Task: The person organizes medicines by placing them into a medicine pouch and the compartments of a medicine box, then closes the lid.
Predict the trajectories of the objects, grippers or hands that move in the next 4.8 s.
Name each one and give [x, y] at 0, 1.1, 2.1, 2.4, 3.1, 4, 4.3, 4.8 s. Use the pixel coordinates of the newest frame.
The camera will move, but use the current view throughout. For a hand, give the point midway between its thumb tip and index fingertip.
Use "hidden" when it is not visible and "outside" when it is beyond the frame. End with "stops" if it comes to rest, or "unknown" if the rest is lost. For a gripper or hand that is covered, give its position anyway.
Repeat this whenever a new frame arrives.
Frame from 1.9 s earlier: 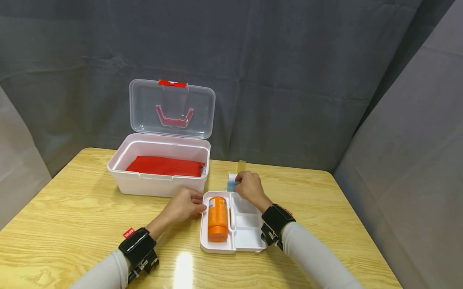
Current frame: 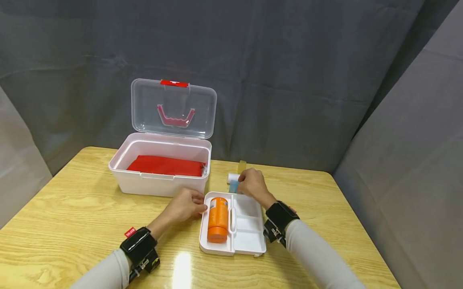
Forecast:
blue pill organizer: [234, 187] [240, 199] [245, 205] stops
right hand: [246, 184] [250, 197] [254, 203] [254, 203] [249, 176] [239, 180] [241, 181] [244, 180]

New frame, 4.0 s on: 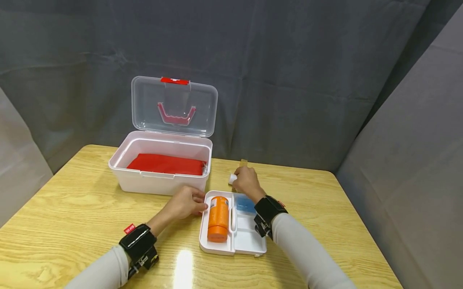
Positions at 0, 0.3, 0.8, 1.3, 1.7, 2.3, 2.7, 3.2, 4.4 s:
small white medicine bottle: [234, 179] [236, 179] [237, 178] [239, 180] [241, 196] [244, 215] [244, 218] [244, 220] [248, 223]
right hand: [240, 179] [241, 180] [245, 179] [245, 181] [246, 195] [251, 214] [250, 218] [250, 219] [252, 168]

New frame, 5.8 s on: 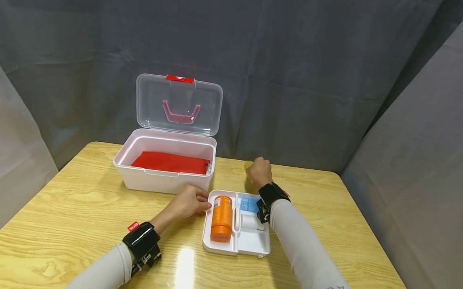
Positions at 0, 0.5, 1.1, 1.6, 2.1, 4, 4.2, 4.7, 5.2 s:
yellow pill organizer: [247, 167] [249, 171] [249, 175] [251, 172] [249, 188] [251, 241] [252, 241] [252, 241] [250, 236]
right hand: [258, 168] [259, 170] [260, 173] [266, 171] [260, 186] [258, 229] [260, 218] [271, 208] [269, 207]

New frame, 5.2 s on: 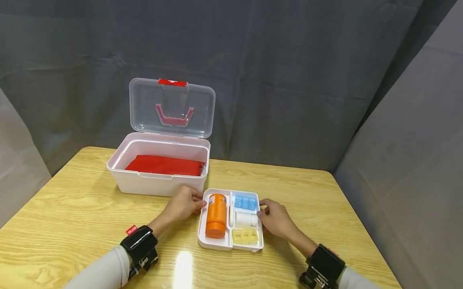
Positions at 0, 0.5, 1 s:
left hand: [213, 201] [212, 200] [238, 204]

